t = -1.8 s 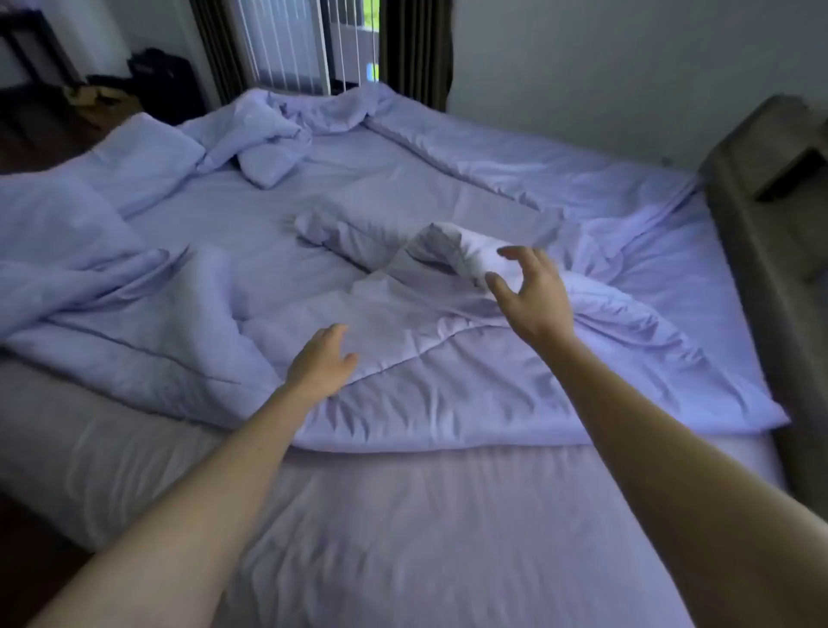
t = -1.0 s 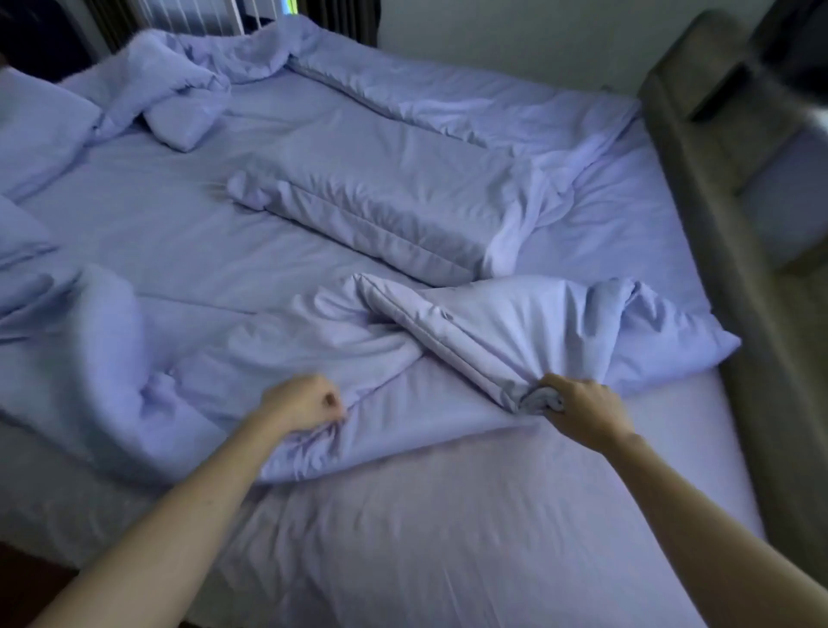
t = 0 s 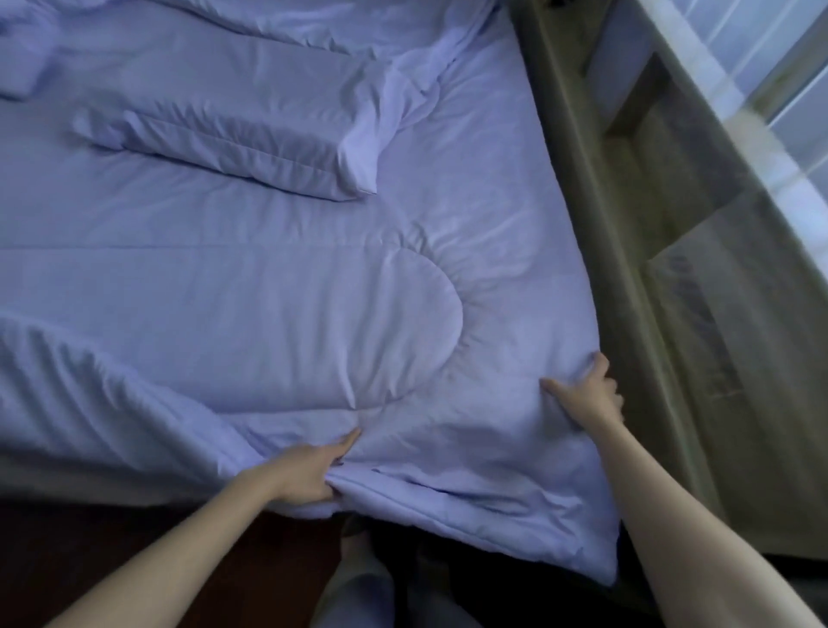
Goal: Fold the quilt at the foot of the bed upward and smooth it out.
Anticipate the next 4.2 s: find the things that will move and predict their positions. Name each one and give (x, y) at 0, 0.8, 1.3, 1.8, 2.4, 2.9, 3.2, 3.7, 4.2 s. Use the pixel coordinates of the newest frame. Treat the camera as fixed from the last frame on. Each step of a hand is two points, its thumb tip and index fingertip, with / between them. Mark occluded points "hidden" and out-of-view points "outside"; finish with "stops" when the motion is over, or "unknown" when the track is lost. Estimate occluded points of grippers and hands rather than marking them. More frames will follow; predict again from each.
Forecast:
lavender quilt: (285, 246) (262, 278) (177, 258) (230, 200) (230, 200) (230, 200) (230, 200) (28, 218) outside
left hand: (346, 490)/(359, 422) (353, 504)/(350, 470) (335, 450)/(324, 402) outside outside outside outside outside outside
right hand: (542, 381)/(597, 361) (594, 392)/(613, 370) (455, 405)/(480, 371) (147, 365)/(169, 330) outside outside outside outside outside

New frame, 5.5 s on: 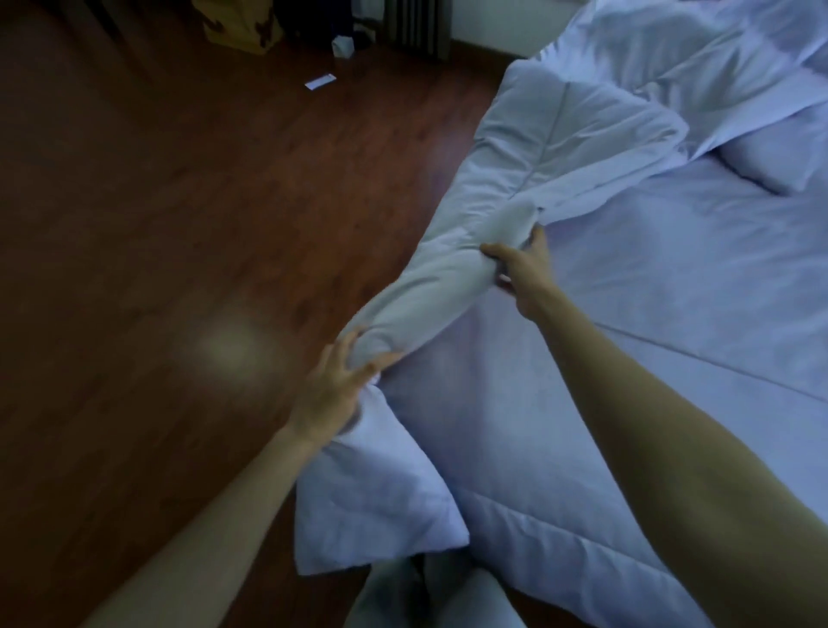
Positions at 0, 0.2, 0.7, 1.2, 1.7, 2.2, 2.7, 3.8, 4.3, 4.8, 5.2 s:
lavender quilt: (660, 285) (614, 258) (578, 271) (647, 235) (647, 235) (647, 235) (647, 235) (651, 134) (686, 111) (676, 67) outside
left hand: (345, 372)/(386, 341) (312, 346)/(311, 305) (294, 343)/(304, 320) (306, 191)/(319, 183) outside outside outside/(641, 6) (605, 43)/(659, 16) outside outside outside
right hand: (475, 244)/(503, 221) (391, 219)/(425, 187) (390, 273)/(405, 252) (372, 195)/(374, 178) outside outside (640, 47)/(661, 40) (502, 51)/(507, 49) (582, 78)/(582, 104) outside outside

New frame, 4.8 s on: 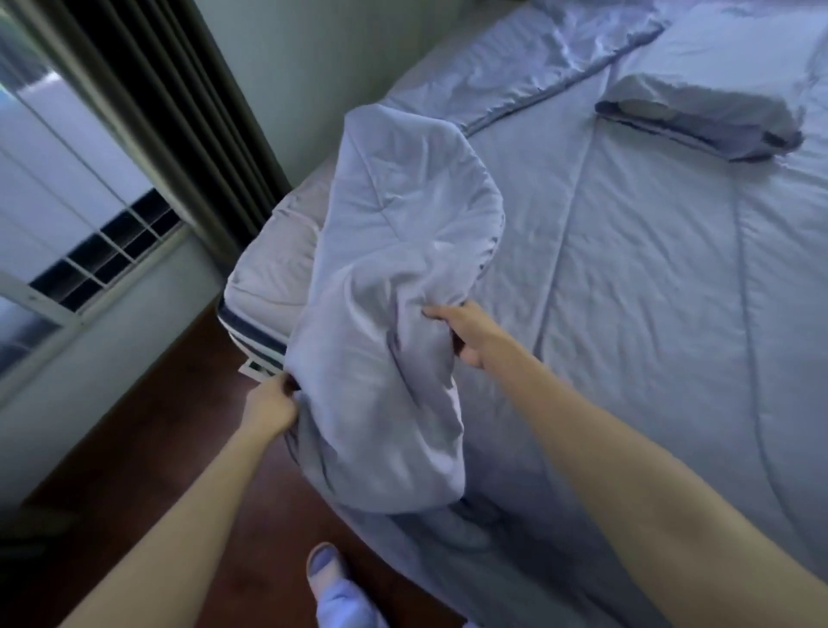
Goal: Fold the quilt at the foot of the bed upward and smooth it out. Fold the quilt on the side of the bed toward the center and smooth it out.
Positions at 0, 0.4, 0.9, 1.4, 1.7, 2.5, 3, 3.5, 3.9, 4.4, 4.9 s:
lavender quilt: (595, 259) (464, 228) (415, 211) (436, 210) (425, 216) (409, 219) (535, 211) (535, 211) (535, 211) (535, 211) (521, 212)
left hand: (288, 394)/(292, 386) (247, 300)/(174, 253) (98, 316)/(106, 317) (196, 284)/(200, 282) (241, 185)/(222, 176) (211, 245)/(227, 233) (182, 101)/(196, 105) outside outside (330, 17)/(337, 20) (396, 108)/(405, 115)
right hand: (409, 309)/(411, 301) (190, 242)/(191, 222) (303, 197)/(318, 185) (287, 232)/(302, 236) (241, 228)/(241, 232) (250, 271)/(273, 257) (217, 120)/(221, 108) outside outside (351, 41)/(359, 37) (393, 119)/(401, 131)

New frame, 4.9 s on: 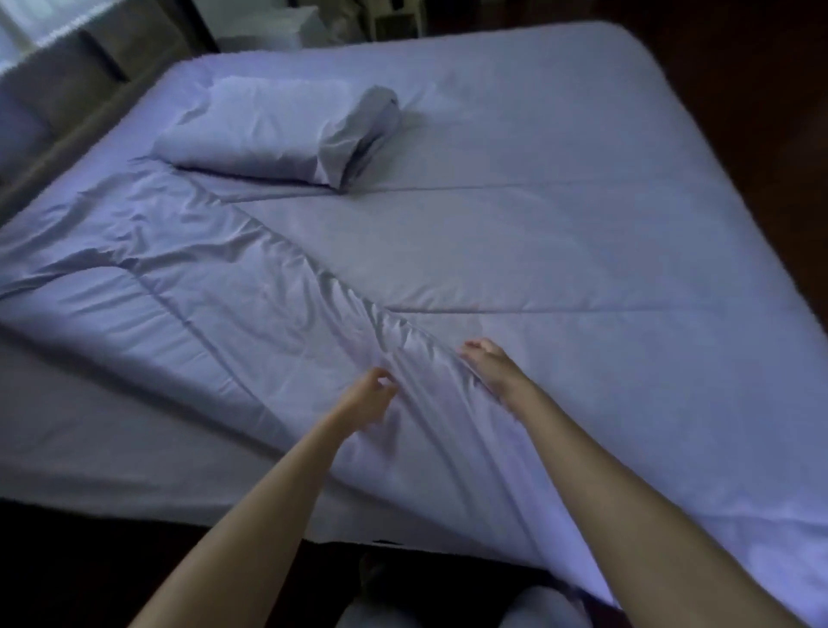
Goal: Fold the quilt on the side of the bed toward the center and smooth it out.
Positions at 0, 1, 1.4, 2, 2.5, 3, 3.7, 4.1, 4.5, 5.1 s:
lavender quilt: (466, 259) (395, 323) (341, 291) (326, 296) (221, 285) (168, 278) (177, 287) (147, 273) (169, 291) (155, 300)
left hand: (388, 387)/(386, 380) (94, 498)/(78, 477) (66, 498)/(60, 489) (35, 381)/(50, 352) outside outside outside outside outside outside
right hand: (456, 353)/(459, 349) (286, 613)/(274, 547) (253, 430)/(278, 383) (206, 417)/(229, 386) (84, 404)/(96, 373) outside/(11, 366) (4, 354)/(10, 357) outside outside outside

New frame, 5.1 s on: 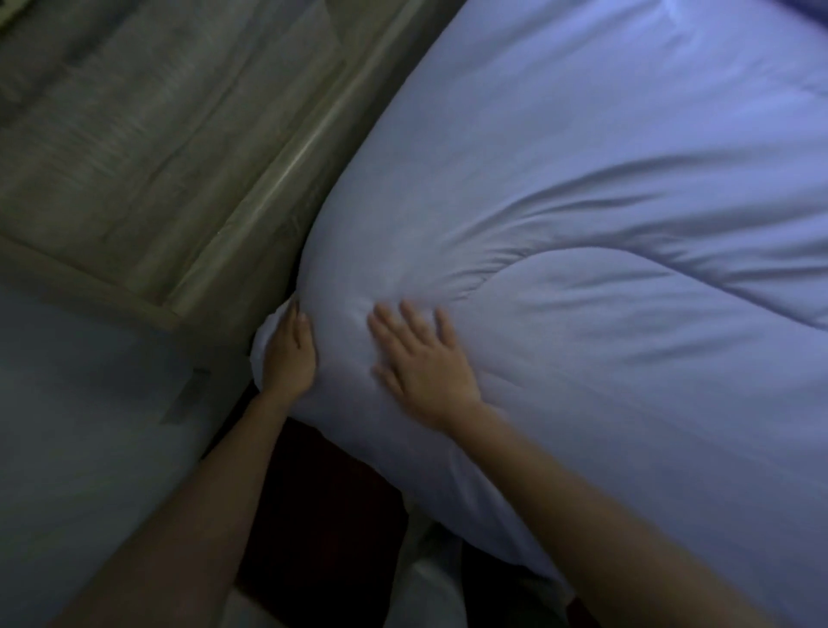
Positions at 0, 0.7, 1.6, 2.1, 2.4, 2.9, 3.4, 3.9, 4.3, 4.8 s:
lavender quilt: (621, 233) (801, 297) outside outside outside outside outside outside outside outside
left hand: (298, 307)/(299, 295) (728, 468)/(721, 413) outside (804, 370)/(748, 316) outside outside outside outside outside outside
right hand: (383, 380)/(372, 334) outside outside outside outside outside outside outside outside outside

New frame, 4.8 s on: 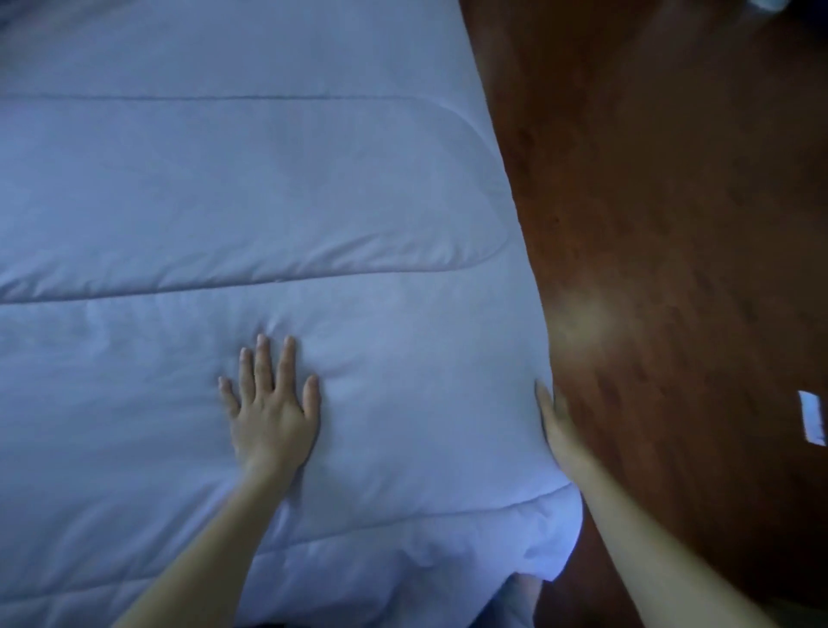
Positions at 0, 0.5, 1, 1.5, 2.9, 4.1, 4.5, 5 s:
lavender quilt: (246, 233) (342, 318) (348, 343) (309, 292) (321, 154) (313, 62) (302, 66) (299, 33)
left hand: (314, 385)/(286, 348) (461, 471)/(397, 469) (472, 467)/(407, 454) (397, 423)/(351, 415) (477, 213)/(442, 210) (368, 88)/(337, 83) (406, 214)/(390, 259) (410, 80)/(385, 96)
right hand: (536, 391)/(552, 381) (576, 467)/(586, 483) (619, 464)/(646, 479) (497, 456)/(460, 429) (418, 124)/(407, 104) (410, 15)/(392, 4) (397, 112)/(365, 106) (329, 38)/(305, 34)

